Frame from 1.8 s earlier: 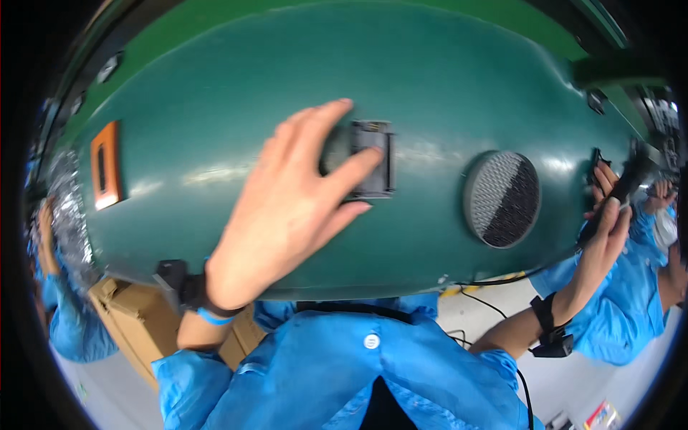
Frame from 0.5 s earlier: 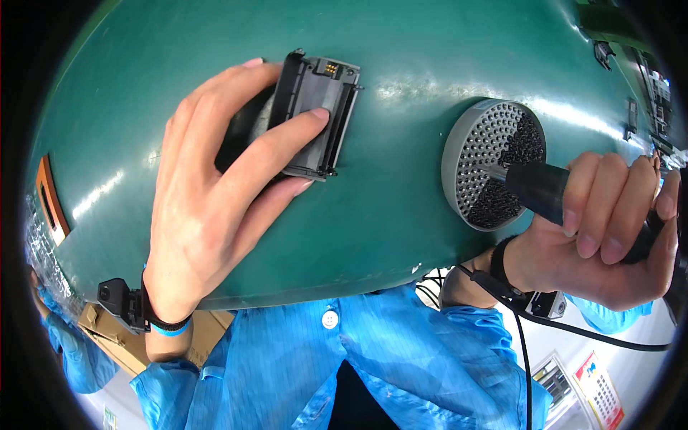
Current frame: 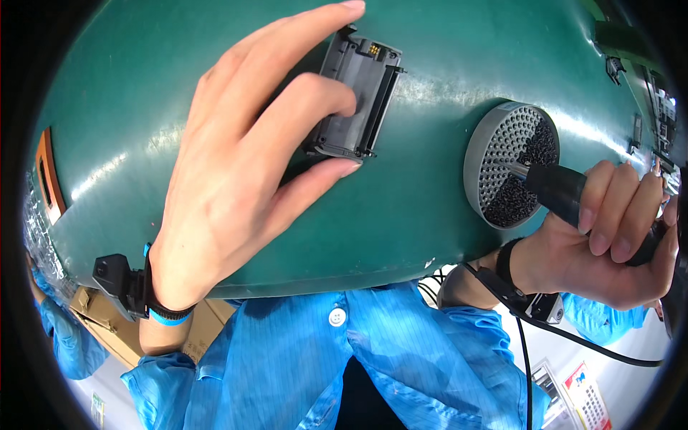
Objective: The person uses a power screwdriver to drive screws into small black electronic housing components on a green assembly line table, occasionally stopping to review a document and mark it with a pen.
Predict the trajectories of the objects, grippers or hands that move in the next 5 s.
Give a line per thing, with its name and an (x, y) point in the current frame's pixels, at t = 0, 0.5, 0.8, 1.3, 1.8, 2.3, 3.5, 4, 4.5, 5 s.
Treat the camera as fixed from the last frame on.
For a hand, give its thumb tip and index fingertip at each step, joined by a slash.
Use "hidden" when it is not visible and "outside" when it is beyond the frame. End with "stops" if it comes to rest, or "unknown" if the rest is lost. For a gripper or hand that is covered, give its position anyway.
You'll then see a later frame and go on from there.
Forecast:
black power screwdriver: (591, 204) (593, 225) (597, 217) (577, 148) (553, 123) (525, 114) (582, 180) (581, 180) (539, 227) (511, 211)
black and gray electronic housing: (355, 97) (371, 101) (374, 101) (405, 134) (406, 129) (397, 122) (381, 127) (383, 125) (385, 141) (394, 143)
left hand: (324, 161)/(344, 99) (334, 168)/(366, 105) (333, 173)/(372, 118) (354, 199)/(385, 155) (353, 199)/(374, 161) (345, 202)/(364, 157) (342, 181)/(365, 121) (345, 177)/(375, 119) (370, 180)/(411, 130) (376, 176)/(409, 126)
right hand: (670, 240)/(672, 217) (674, 262)/(664, 262) unknown

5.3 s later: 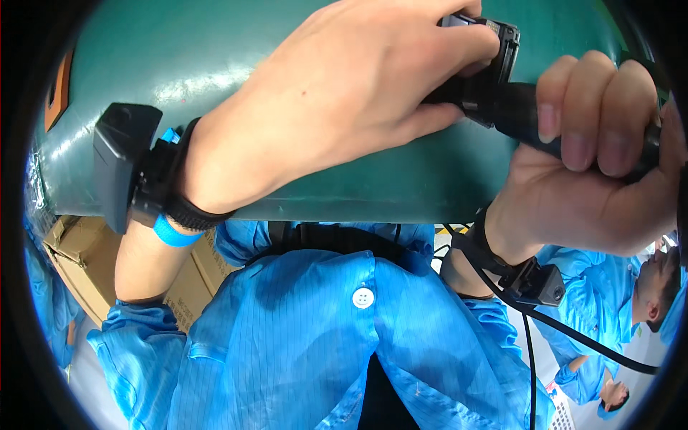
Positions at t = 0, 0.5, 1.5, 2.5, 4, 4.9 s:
black power screwdriver: (559, 120) (615, 209) (658, 289) hidden (516, 153) (639, 215)
black and gray electronic housing: (486, 59) (483, 73) (500, 146) (460, 89) (359, 136) (389, 102)
left hand: (448, 101)/(484, 49) (409, 93)/(466, 64) (456, 159)/(490, 108) (439, 147)/(528, 38) (379, 172)/outside (347, 138)/(383, 108)

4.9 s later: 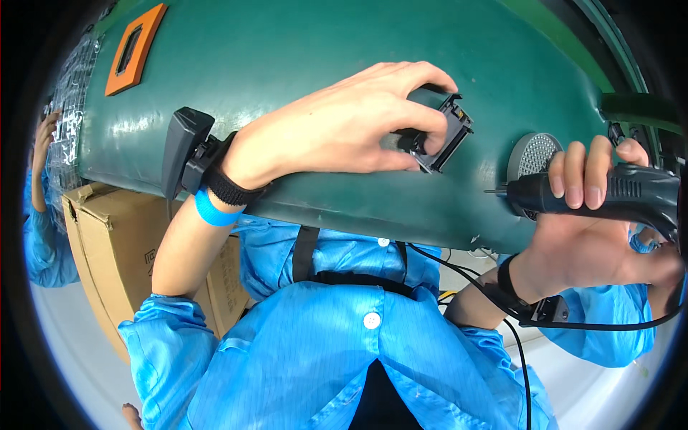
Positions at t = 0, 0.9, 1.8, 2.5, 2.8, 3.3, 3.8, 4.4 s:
black power screwdriver: (597, 193) (560, 194) (611, 197) (617, 273) (603, 302) (591, 291) (593, 267) (549, 163)
black and gray electronic housing: (441, 134) (444, 134) (463, 112) (463, 112) (463, 112) (463, 112) (463, 112) (441, 125)
left hand: (406, 160)/(434, 140) (422, 150)/(429, 128) (433, 150)/(427, 134) (470, 115)/(477, 123) (473, 153)/(490, 169) (476, 156)/(486, 178) (452, 128)/(457, 111) (416, 139)/(467, 79)
right hand: (671, 265)/(627, 138) (650, 251)/(598, 150) (666, 251)/(615, 168) unknown

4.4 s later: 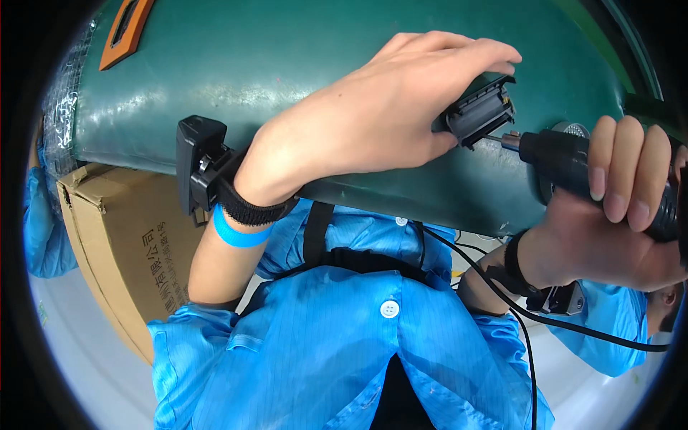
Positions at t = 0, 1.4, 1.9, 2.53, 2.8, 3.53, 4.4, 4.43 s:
black power screwdriver: (597, 172) (556, 142) (554, 142) (575, 153) (634, 271) (629, 282) (566, 99) (576, 93)
black and gray electronic housing: (479, 111) (502, 124) (508, 123) (502, 112) (490, 120) outside outside outside
left hand: (447, 123)/(511, 63) (441, 194)/(459, 148) (442, 190)/(459, 145) (435, 190)/(458, 140) (479, 119)/(474, 99) outside unknown
right hand: (673, 217)/(647, 164) (644, 156)/(612, 125) (641, 157)/(611, 126) (672, 216)/(647, 173) unknown

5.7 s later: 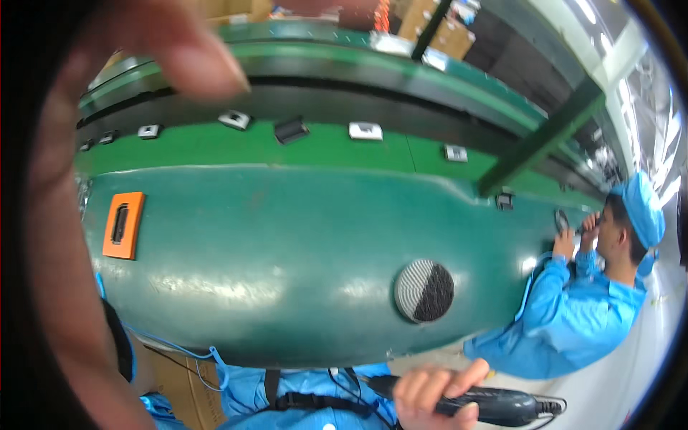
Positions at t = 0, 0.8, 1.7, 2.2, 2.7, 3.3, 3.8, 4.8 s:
black power screwdriver: (468, 402) (377, 339) hidden hidden (464, 369) (458, 369) (447, 347) (423, 288)
black and gray electronic housing: (234, 119) (234, 119) (274, 106) (263, 318) (257, 309) (256, 311) (270, 307) (302, 297)
left hand: (215, 291)/(143, 52) (225, 143)/(223, 121) (291, 118)/(287, 112) (291, 294)/(291, 287) (276, 336)/(269, 308) (244, 344)/(258, 315) (271, 344)/(276, 312) (289, 325)/(295, 311)
right hand: (485, 414)/(463, 393) (430, 352)/(405, 337) (372, 371)/(360, 360) (437, 298)/(421, 309) (489, 338)/(489, 311) (466, 352)/(474, 325) (461, 320)/(462, 294) (458, 265)/(439, 262)

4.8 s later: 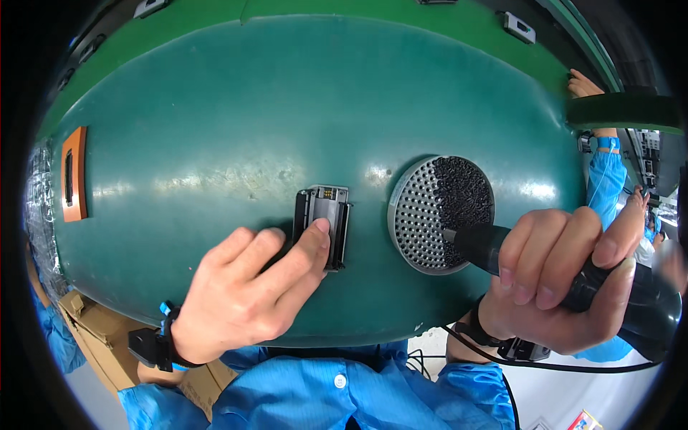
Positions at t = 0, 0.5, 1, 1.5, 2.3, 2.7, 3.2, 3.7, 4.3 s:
black power screwdriver: (564, 277) (549, 259) (561, 259) (449, 260) (548, 260) (568, 263) (549, 245) (557, 246) (598, 283)
black and gray electronic housing: (321, 227) (329, 225) (352, 238) (359, 233) (348, 228) (368, 213) (373, 214) (369, 216) hidden
left hand: (301, 264)/(310, 245) (300, 268)/(312, 245) (323, 287)/(325, 269) (323, 290)/(322, 275) (318, 295)/(321, 266) (329, 258)/(343, 236) (341, 253)/(355, 230) (336, 262)/(349, 237) (440, 241)/(461, 211)
right hand: (632, 268)/(610, 247) (627, 245)/(600, 236) (673, 257)/(643, 234) (615, 275)/(542, 252) (672, 294)/(655, 235) (641, 249)/(620, 234) (619, 232)/(596, 226) (624, 230)/(600, 218) (659, 294)/(648, 274)

